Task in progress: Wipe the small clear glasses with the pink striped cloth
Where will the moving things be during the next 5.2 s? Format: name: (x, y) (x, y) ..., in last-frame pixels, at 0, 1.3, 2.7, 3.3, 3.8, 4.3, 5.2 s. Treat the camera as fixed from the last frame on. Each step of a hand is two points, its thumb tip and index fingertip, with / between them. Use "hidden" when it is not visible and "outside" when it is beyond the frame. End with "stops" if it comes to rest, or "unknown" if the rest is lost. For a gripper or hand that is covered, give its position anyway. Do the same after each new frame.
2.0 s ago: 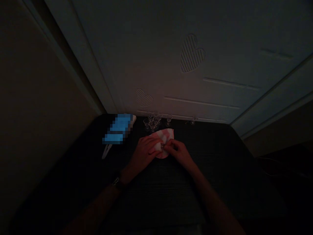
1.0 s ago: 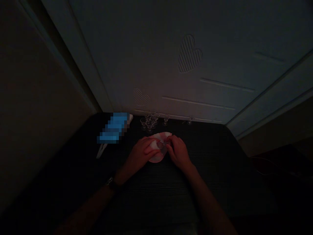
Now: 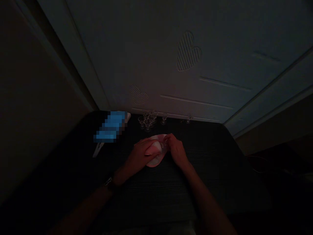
pink and white striped cloth: (156, 149) (153, 150) (156, 159) (156, 159) (160, 163) stops
small clear glass: (162, 145) (162, 148) (197, 142) (179, 143) (179, 141) (171, 139) (164, 142)
left hand: (158, 152)/(159, 142) (153, 141)/(154, 133) (159, 155)/(162, 145) (155, 150)/(159, 136) (155, 151)/(159, 138) (159, 157)/(159, 137) (157, 150)/(160, 143)
right hand: (171, 138)/(164, 142) (170, 137)/(167, 144) (192, 130)/(192, 138) (175, 133)/(176, 142) (185, 130)/(180, 137) (169, 138)/(169, 140) (170, 136)/(165, 140)

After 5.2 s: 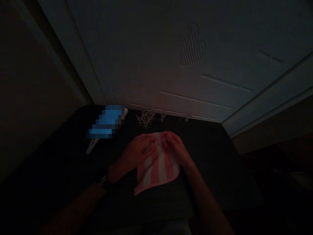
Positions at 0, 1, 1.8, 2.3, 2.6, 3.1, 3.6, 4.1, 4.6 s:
pink and white striped cloth: (157, 163) (155, 163) (154, 164) (155, 162) (154, 162) (154, 160) (154, 159) (155, 158) (150, 155)
small clear glass: (162, 140) (161, 143) (157, 145) (158, 144) (158, 144) (157, 144) (157, 144) (160, 142) (157, 142)
left hand: (154, 148)/(157, 141) (145, 142)/(147, 135) (150, 140)/(150, 140) (150, 139)/(149, 139) (148, 138)/(147, 139) (148, 138)/(148, 138) (141, 140)/(145, 135) (151, 149)/(152, 145) (146, 143)/(146, 143)
right hand: (168, 135)/(163, 138) (159, 145)/(158, 145) (155, 148)/(154, 147) (155, 148)/(158, 148) (156, 147)/(158, 148) (157, 147)/(154, 144) (156, 149)/(157, 149) (158, 146)/(160, 145) (156, 148)/(159, 147)

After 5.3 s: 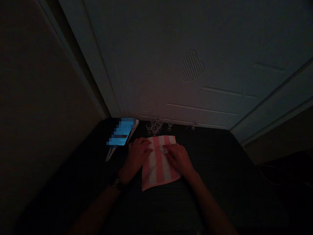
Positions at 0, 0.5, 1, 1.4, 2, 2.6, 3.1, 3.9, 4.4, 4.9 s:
small clear glass: (165, 150) (163, 152) (169, 149) (170, 149) (163, 153) (161, 152) (166, 149) (165, 152) (169, 151) (160, 156)
left hand: (150, 149)/(151, 145) (151, 149)/(154, 147) (148, 149)/(154, 146) (153, 150)/(154, 148) (154, 149)/(155, 150) (158, 151)/(162, 145) (158, 151)/(162, 146) (160, 153)/(166, 148) (161, 154)/(166, 150) (159, 152)/(163, 145)
right hand: (167, 154)/(164, 148) (164, 157)/(161, 150) (170, 151)/(167, 147) (170, 151)/(168, 148) (166, 155)/(163, 150) (163, 158)/(163, 157) (167, 152)/(167, 152) (166, 156)/(165, 157) (172, 146)/(169, 148) (165, 152)/(164, 149)

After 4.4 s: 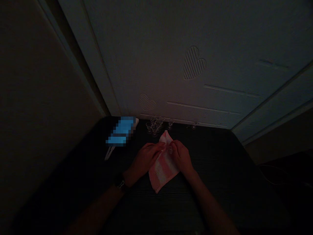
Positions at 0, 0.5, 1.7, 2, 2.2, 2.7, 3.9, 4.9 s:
small clear glass: (169, 150) (160, 155) (168, 149) (168, 149) (166, 149) (164, 149) (171, 147) (167, 153)
left hand: (161, 152)/(166, 148) (160, 150)/(163, 144) (161, 151)/(165, 145) (161, 151)/(165, 146) (161, 151)/(164, 146) (156, 148)/(163, 144) (157, 150)/(164, 144) (148, 144)/(153, 140)
right hand: (173, 145)/(170, 147) (166, 150)/(164, 147) (168, 150)/(169, 143) (168, 150)/(166, 146) (167, 152)/(166, 148) (166, 151)/(167, 151) (171, 146)/(170, 147) (169, 150)/(168, 150)

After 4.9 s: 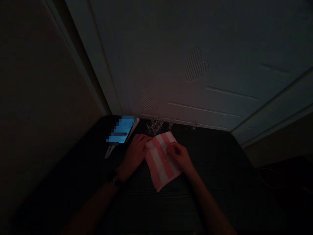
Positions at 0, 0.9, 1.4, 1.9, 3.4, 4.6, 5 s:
small clear glass: (167, 153) (163, 151) (163, 151) (164, 150) (164, 151) (163, 150) (161, 151)
left hand: (148, 144)/(154, 140) (162, 153)/(165, 151) (162, 153)/(165, 151) (162, 154)/(166, 152) (161, 155)/(164, 153) (162, 153)/(165, 151) (161, 152)/(163, 150)
right hand: (169, 150)/(168, 150) (180, 148)/(179, 142) (173, 147)/(170, 147) (174, 147)/(171, 146) (174, 146)/(174, 141) (170, 148)/(167, 150) (170, 149)/(167, 149)

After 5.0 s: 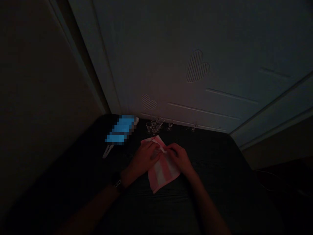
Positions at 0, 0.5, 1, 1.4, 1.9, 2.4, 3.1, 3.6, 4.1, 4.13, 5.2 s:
right hand: (169, 150)/(166, 150) (169, 150)/(165, 150) (168, 151)/(165, 151) (168, 151)/(163, 150) (165, 155)/(163, 150) (165, 157)/(162, 150) (166, 154)/(164, 152) (165, 156)/(163, 152) (167, 153)/(164, 152) stops

